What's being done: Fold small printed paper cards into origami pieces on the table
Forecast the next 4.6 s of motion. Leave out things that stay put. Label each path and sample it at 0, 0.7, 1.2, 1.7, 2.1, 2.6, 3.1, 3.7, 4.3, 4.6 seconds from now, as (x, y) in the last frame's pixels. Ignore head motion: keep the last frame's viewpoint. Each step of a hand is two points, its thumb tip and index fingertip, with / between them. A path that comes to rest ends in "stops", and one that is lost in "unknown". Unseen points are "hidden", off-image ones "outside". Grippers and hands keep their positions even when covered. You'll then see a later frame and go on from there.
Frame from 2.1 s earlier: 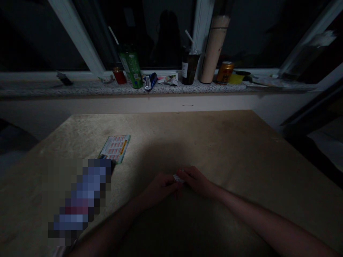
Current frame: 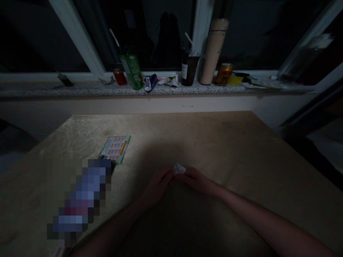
small folded paper boat: (179, 169) (178, 173) (178, 176) (180, 176) (180, 181) (179, 181) (175, 171) stops
left hand: (173, 171)/(173, 181) (173, 170)/(173, 184) (181, 182)/(177, 196) (182, 183)/(179, 191) (182, 180)/(180, 190) (184, 189)/(184, 191) (179, 175)/(178, 183) (174, 171)/(172, 185) (174, 170)/(172, 184) (175, 170)/(173, 183)
right hand: (176, 175)/(186, 186) (178, 173)/(181, 184) (178, 171)/(182, 181) (179, 169)/(182, 178) (176, 173)/(178, 184) (176, 175)/(181, 186) (177, 171)/(181, 178) (177, 173)/(176, 182) (176, 178)/(177, 187) (176, 177)/(175, 186)

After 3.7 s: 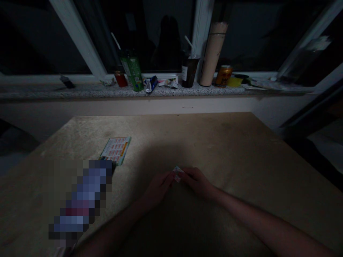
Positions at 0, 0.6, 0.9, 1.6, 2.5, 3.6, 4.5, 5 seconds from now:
left hand: (174, 172)/(172, 186) (175, 171)/(173, 185) (175, 171)/(174, 184) (174, 170)/(174, 180) (175, 174)/(177, 173) (172, 173)/(175, 173) (179, 177)/(170, 172) (175, 173)/(165, 169)
right hand: (178, 174)/(177, 183) (176, 179)/(177, 188) (177, 178)/(176, 187) (176, 182)/(175, 187) (177, 176)/(176, 178) (181, 171)/(181, 177) (184, 169)/(185, 174) (183, 171)/(185, 176)

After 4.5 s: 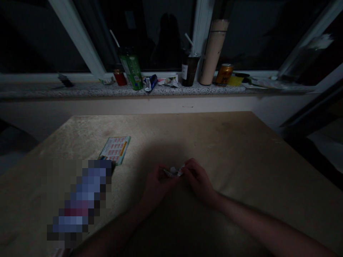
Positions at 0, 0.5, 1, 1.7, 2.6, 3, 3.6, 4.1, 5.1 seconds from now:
small folded paper boat: (174, 171) (172, 171) (173, 174) (175, 176) (178, 176) stops
left hand: (179, 177)/(170, 171) (175, 173)/(164, 169) (174, 173)/(170, 166) (176, 175)/(173, 184) (176, 176)/(172, 192) (171, 172)/(170, 189) (176, 176)/(173, 190) stops
right hand: (184, 169)/(185, 174) (183, 171)/(185, 176) (175, 177)/(177, 177) (177, 179)/(174, 184) (178, 178)/(176, 186) (178, 178)/(178, 189) (178, 177)/(178, 189) (180, 174)/(181, 185) (184, 170)/(187, 185)

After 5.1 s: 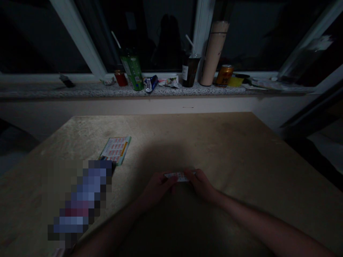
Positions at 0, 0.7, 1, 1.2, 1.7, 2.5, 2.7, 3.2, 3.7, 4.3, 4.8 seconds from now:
small folded paper boat: (179, 177) (178, 178) (180, 175) (181, 175) (180, 173) (180, 172) (180, 173) (185, 173) (184, 168) (180, 166) (175, 172)
left hand: (178, 176)/(174, 190) (179, 179)/(180, 189) (177, 177)/(179, 190) (176, 175)/(178, 191) (175, 175)/(173, 189) (166, 164)/(178, 179) (165, 164)/(177, 182) (169, 169)/(174, 177) (172, 170)/(177, 172) (166, 165)/(171, 166) (165, 164)/(173, 164)
right hand: (184, 170)/(187, 185) (187, 168)/(191, 183) (189, 167)/(192, 182) (185, 171)/(189, 184) (181, 174)/(186, 187) (179, 175)/(181, 181) (178, 176)/(180, 182) (178, 178)/(176, 182) (187, 170)/(186, 158) (192, 168)/(187, 176) (184, 173)/(183, 180)

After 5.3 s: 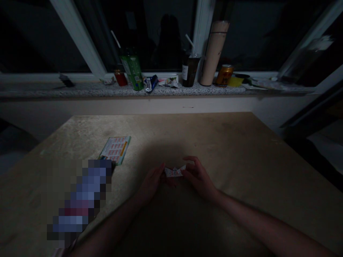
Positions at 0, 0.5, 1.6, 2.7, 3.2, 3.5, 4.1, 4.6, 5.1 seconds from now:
small folded paper boat: (175, 171) (175, 171) (174, 167) (169, 144) stops
left hand: (166, 163)/(175, 171) (174, 174)/(176, 167) (165, 167)/(167, 162) (162, 145)/(163, 144) (161, 145)/(162, 143) (160, 146)/(161, 143) (160, 153)/(158, 145) (150, 175)/(144, 162) (141, 169)/(133, 156)
right hand: (182, 171)/(184, 163) (179, 176)/(180, 171) (185, 170)/(182, 168) (179, 144)/(177, 144) (178, 145)/(177, 145) (178, 145)/(177, 144) (182, 141)/(180, 139) (160, 180)/(151, 171) (141, 170)/(132, 157)

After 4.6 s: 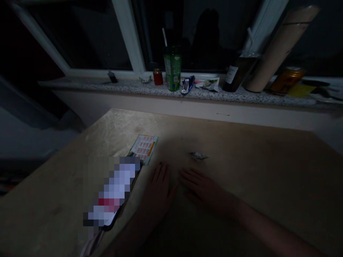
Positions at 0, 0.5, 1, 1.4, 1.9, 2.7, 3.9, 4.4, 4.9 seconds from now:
printed paper card: (143, 148) (143, 148) (142, 149) (145, 148) (146, 148) (149, 155) (208, 192) stops
left hand: (176, 183)/(171, 166) (168, 175)/(161, 158) (164, 172)/(150, 156) (164, 171)/(150, 156) (165, 172)/(151, 156) (173, 182)/(166, 159) (199, 221)/(208, 199) (204, 223)/(214, 198) (205, 215)/(213, 194)
right hand: (187, 193)/(178, 180) (167, 175)/(159, 158) (153, 168)/(145, 154) (151, 166)/(146, 157) (153, 168)/(146, 161) (163, 168)/(154, 167) (225, 219)/(215, 214) (224, 224)/(214, 204) (221, 222)/(211, 195)

